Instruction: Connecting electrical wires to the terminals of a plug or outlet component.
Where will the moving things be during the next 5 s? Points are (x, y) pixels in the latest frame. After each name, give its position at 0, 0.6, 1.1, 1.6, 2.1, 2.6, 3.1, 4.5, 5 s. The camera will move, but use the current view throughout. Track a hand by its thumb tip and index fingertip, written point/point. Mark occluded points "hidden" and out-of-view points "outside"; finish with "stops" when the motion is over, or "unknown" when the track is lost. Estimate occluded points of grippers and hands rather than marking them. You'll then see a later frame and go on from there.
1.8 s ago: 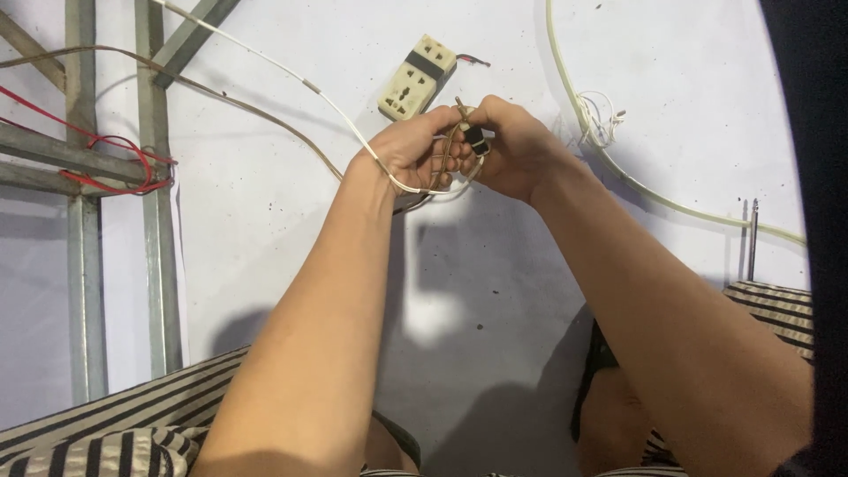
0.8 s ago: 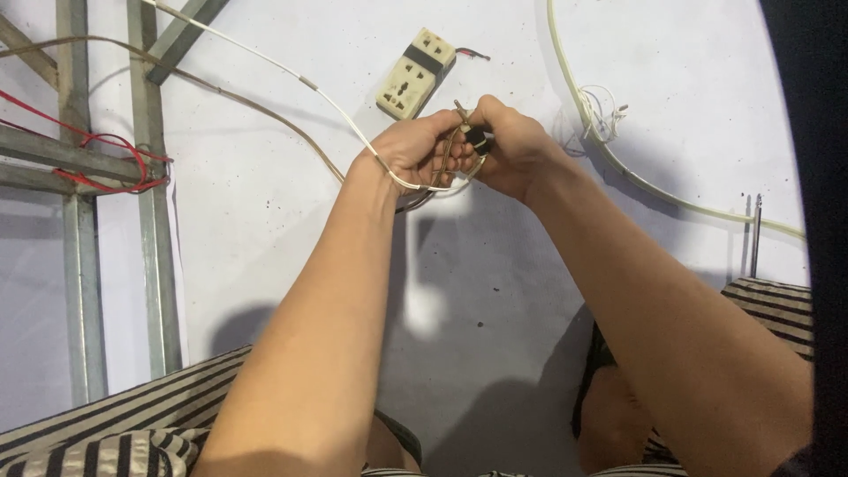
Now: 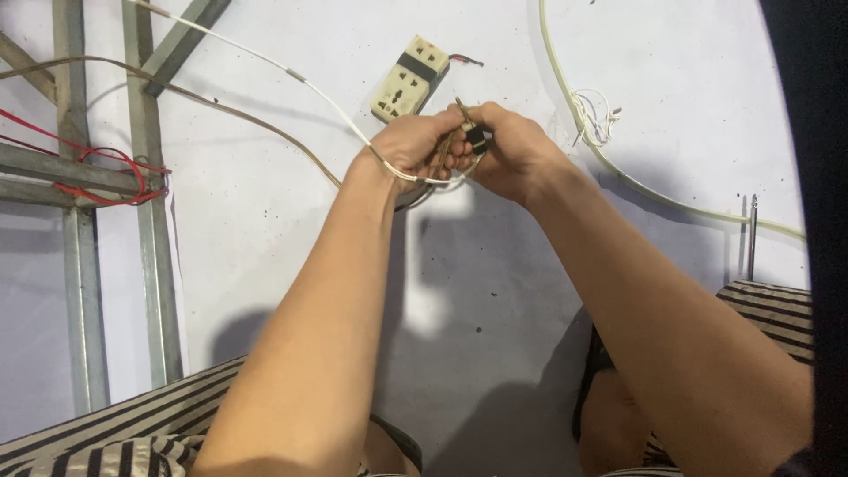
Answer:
black-taped two-pin plug with white cord: (476, 135) (488, 116) (487, 124) (514, 78) (493, 111) (490, 133) (478, 139) stops
brown electrical cable: (299, 146) (299, 146) (297, 140) (298, 88) (286, 138) (296, 146) (301, 149) (313, 160) (306, 156)
left hand: (465, 113)/(468, 140) (459, 121)/(474, 128) (470, 130)/(472, 129) (445, 107)/(452, 102) (440, 140)/(436, 144) (451, 146)/(456, 153) (467, 125)/(466, 139) (469, 140)/(476, 144) (475, 124)/(476, 144)
right hand: (460, 112)/(450, 121) (482, 97)/(472, 107) (472, 83)/(473, 102) (520, 46)/(500, 55) (492, 91)/(482, 89) (487, 120)/(480, 113) (470, 123)/(475, 127) (468, 122)/(473, 130) (462, 125)/(456, 124)

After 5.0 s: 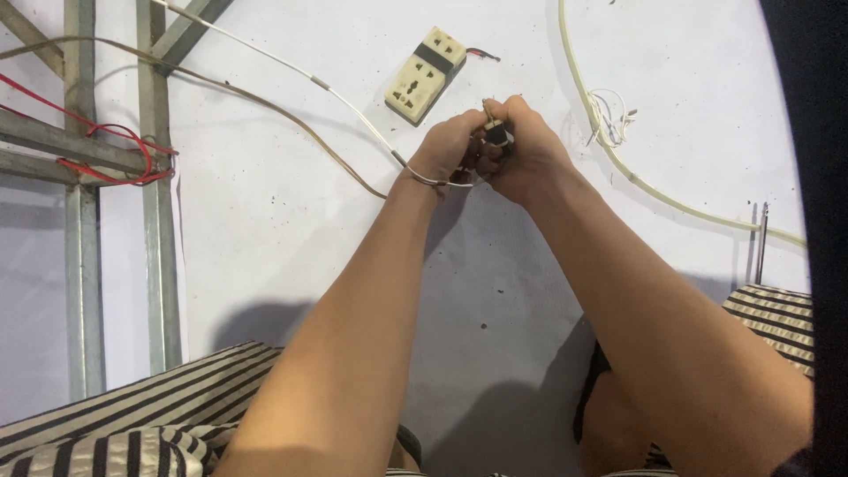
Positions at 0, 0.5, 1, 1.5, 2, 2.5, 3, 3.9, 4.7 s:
black-taped two-pin plug with white cord: (497, 134) (493, 130) (490, 133) (494, 127) (489, 133) (490, 105) (497, 99) (518, 94) (509, 84)
left hand: (494, 117)/(493, 138) (496, 111)/(491, 133) (486, 123)/(485, 128) (498, 112)/(495, 130) (492, 114)/(489, 134) (467, 102)/(478, 112) (467, 123)/(469, 110) (401, 113)/(405, 100) (454, 16)/(448, 20)
right hand: (483, 116)/(475, 115) (482, 112)/(471, 119) (478, 114)/(462, 126) (486, 110)/(472, 122) (476, 111)/(456, 126) (484, 96)/(470, 77) (495, 105)/(495, 60) (515, 94)/(513, 65) (509, 82)/(514, 57)

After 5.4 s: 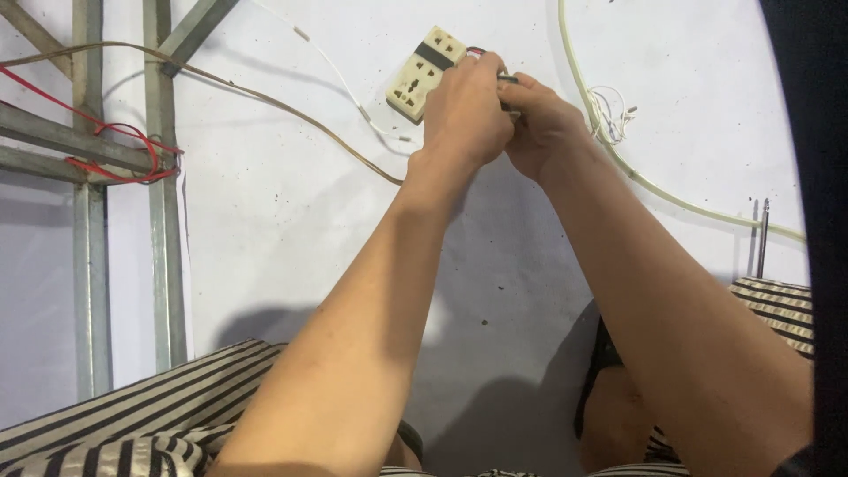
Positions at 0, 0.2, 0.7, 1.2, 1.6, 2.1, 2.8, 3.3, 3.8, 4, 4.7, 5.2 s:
black-taped two-pin plug with white cord: (509, 93) (504, 100) (485, 102) (465, 104) (469, 105) (469, 110) (483, 111) (488, 124) (475, 123) (474, 120) (470, 132) (470, 128)
brown electrical cable: (331, 135) (331, 136) (331, 140) (326, 133) (327, 131) (328, 132) (330, 138) (334, 139) (326, 134) (325, 132) (318, 123) (317, 123)
left hand: (487, 113)/(497, 92) (490, 130)/(492, 93) (467, 113)/(477, 81) (457, 121)/(451, 94) (469, 124)/(463, 95) (473, 128)/(465, 103) (484, 132)/(488, 103) (491, 137)/(486, 115) (456, 97)/(468, 92) (458, 101)/(468, 104) stops
right hand: (488, 90)/(495, 77) (485, 102)/(514, 92) (477, 105)/(506, 109) (467, 94)/(468, 100) (475, 97)/(478, 85) (482, 97)/(479, 102) (493, 107)/(510, 112) (490, 122)/(511, 125) (487, 97)/(491, 107) (485, 91)/(491, 104) (473, 102)/(478, 112) (474, 99)/(478, 111)

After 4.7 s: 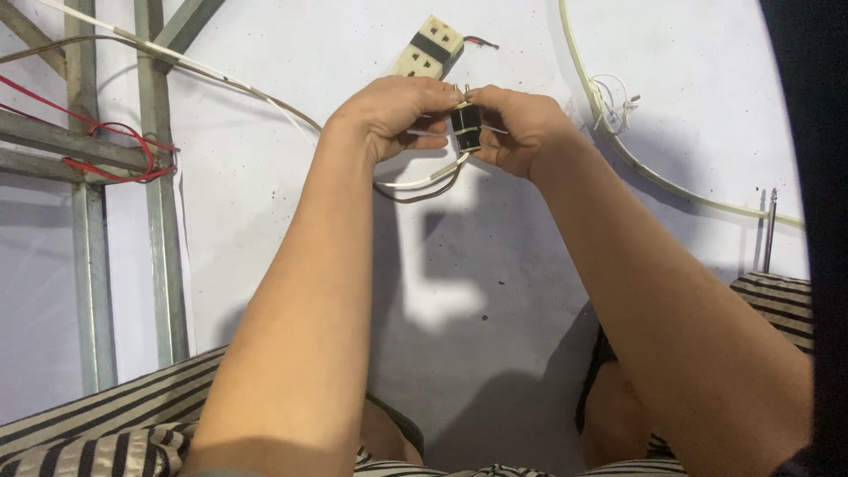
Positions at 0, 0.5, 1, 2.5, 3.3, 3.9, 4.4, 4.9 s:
black-taped two-pin plug with white cord: (466, 126) (466, 123) (462, 129) (478, 118) stops
left hand: (460, 97)/(462, 99) (458, 93)/(465, 97) (458, 105)/(459, 109) (470, 89)/(470, 95) (460, 84)/(458, 89) (470, 73)/(458, 94) (475, 85)/(465, 95) (475, 81)/(472, 88)

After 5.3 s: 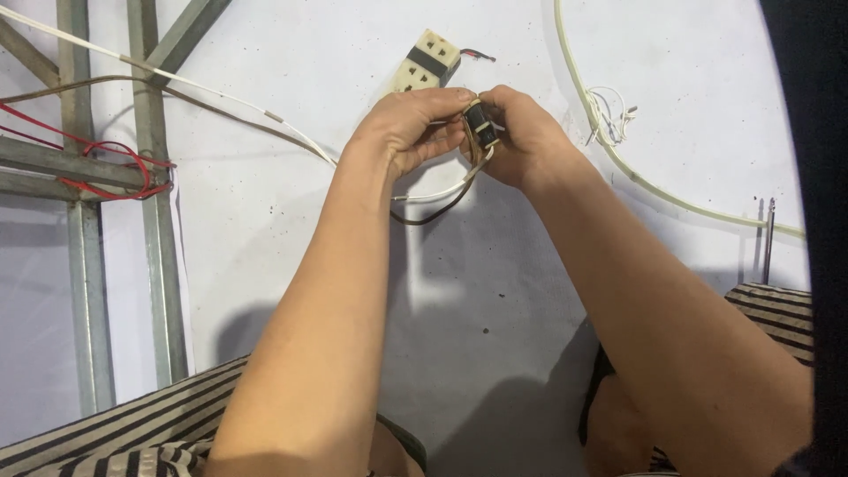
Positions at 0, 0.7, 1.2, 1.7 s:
black-taped two-pin plug with white cord: (480, 125) (472, 135) (461, 171) (463, 184)
brown electrical cable: (315, 152) (292, 142) (299, 130) (309, 135)
left hand: (472, 97)/(472, 99) (465, 108)/(467, 106) (464, 147)/(465, 144) (465, 159)/(467, 162)
right hand: (474, 106)/(476, 113) (473, 100)/(475, 108) (468, 147)/(462, 150) (468, 161)/(467, 173)

